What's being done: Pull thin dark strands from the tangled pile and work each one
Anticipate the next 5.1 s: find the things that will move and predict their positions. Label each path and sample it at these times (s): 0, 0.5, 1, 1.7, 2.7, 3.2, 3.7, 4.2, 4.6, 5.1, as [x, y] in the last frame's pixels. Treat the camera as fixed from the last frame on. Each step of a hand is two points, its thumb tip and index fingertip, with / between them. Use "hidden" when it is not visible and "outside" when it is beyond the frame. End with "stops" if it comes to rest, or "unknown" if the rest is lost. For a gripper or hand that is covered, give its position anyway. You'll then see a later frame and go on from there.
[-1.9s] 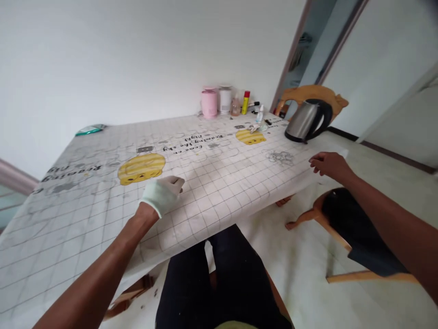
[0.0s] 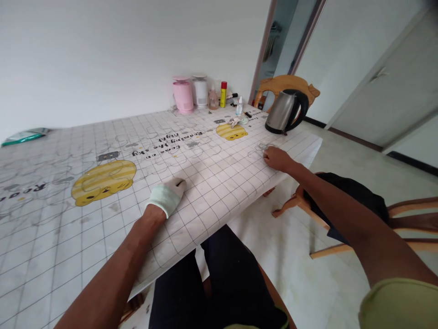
thin dark strand: hidden hidden hidden hidden hidden hidden [259, 152] [236, 143] [177, 161] [165, 168]
left hand: [184, 183]/[187, 185] [184, 182]/[185, 187] [184, 182]/[186, 187] [185, 183]/[186, 187] [184, 183]/[185, 186] [185, 182]/[186, 185] [184, 183]/[186, 186] [187, 178]/[189, 185] [166, 167]/[172, 169] [153, 163]/[157, 167]
right hand: [267, 158]/[265, 160] [271, 146]/[269, 147] [268, 141]/[265, 138] [263, 142]/[261, 144] [261, 144]/[267, 146] [268, 140]/[265, 144] [258, 151]/[261, 151] [236, 139]/[239, 142] [184, 153]/[186, 157] [174, 159]/[173, 160]

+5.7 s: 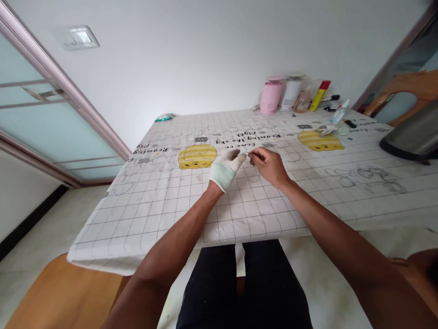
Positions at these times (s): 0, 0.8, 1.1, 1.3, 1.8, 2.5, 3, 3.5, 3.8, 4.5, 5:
thin dark strand: [247, 155] [245, 158] [245, 160] [247, 160] [243, 162] [250, 160] [246, 164] [243, 171] [244, 174] [251, 173] [248, 176]
left hand: [242, 154]/[241, 151] [241, 164]/[248, 165] unknown
right hand: [249, 155]/[249, 159] [250, 156]/[247, 161] [249, 158]/[247, 162] [249, 158]/[249, 154] [247, 163]/[243, 163] [259, 155]/[256, 154] [253, 166]/[246, 169] [246, 176]/[247, 177] [245, 177]/[246, 180] [252, 178]/[254, 183] [254, 180]/[255, 189]

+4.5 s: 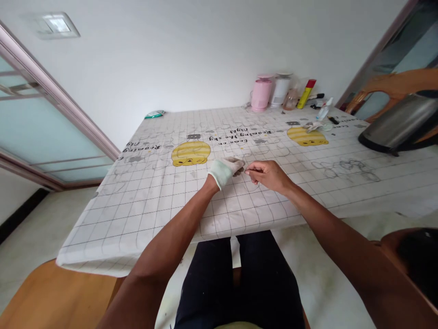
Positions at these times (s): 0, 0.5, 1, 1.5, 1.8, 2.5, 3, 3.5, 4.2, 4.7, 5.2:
thin dark strand: [244, 168] [242, 171] [251, 166] [249, 168] [249, 166] [241, 173] [230, 174] [151, 188] [136, 178] hidden hidden
left hand: [243, 162]/[244, 167] [240, 169]/[241, 174] [252, 172]/[247, 178] [241, 167]/[242, 171] [241, 157]/[241, 166] [244, 160]/[242, 167] [196, 160]/[204, 166] [199, 224]/[206, 220] [197, 232]/[199, 230] [195, 223]/[200, 219] unknown
right hand: [246, 173]/[248, 178] [247, 175]/[249, 183] [254, 166]/[250, 165] [258, 171]/[254, 172] [260, 168]/[256, 169] [247, 179]/[240, 181] [239, 175]/[237, 177] [155, 186]/[157, 189] [139, 175]/[144, 177] [204, 182]/[205, 186] [336, 193]/[329, 194]

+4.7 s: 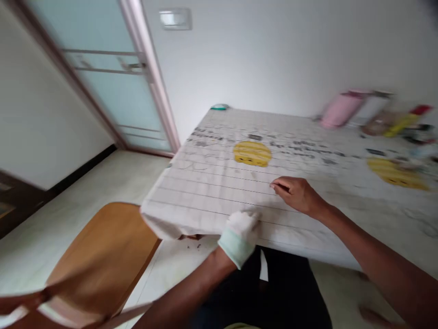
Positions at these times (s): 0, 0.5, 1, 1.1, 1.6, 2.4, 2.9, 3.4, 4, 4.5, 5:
thin dark strand: hidden hidden [433, 226] [431, 226] outside outside [398, 196] [357, 190] [347, 194] [369, 208] outside
right hand: [273, 186]/[272, 191] outside/[435, 255] outside/[434, 237] [437, 235]/[429, 235] outside outside [421, 193]/[414, 199] [389, 188]/[385, 192] [364, 196]/[361, 199] [380, 213]/[378, 214] outside

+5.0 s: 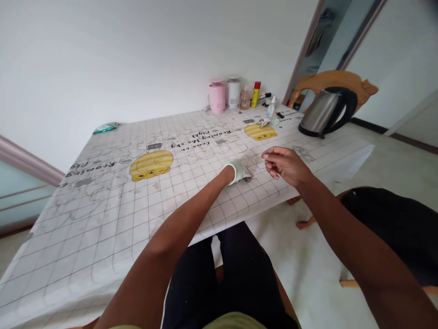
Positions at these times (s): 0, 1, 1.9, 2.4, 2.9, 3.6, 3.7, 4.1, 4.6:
thin dark strand: [258, 163] [186, 167] [178, 166] [181, 168] [180, 168] [182, 167] [181, 166] [183, 166] [186, 163]
left hand: [253, 165]/[252, 166] [181, 161]/[185, 162] [176, 168]/[178, 168] [178, 171]/[183, 177] unknown
right hand: [263, 157]/[265, 158] [188, 166]/[191, 169] [177, 167]/[182, 172] [181, 167]/[191, 173] [182, 168]/[184, 167] [183, 166]/[180, 160] [181, 169]/[181, 164] [183, 164]/[183, 165] [189, 158]/[188, 160]

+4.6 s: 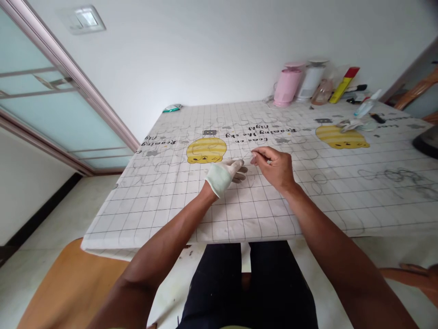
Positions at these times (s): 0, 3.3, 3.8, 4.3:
thin dark strand: [248, 158] [239, 164] [246, 161] [241, 163]
right hand: [254, 153]/[251, 155] [245, 167]/[242, 172] [252, 161]/[247, 166] [251, 166]/[247, 173]

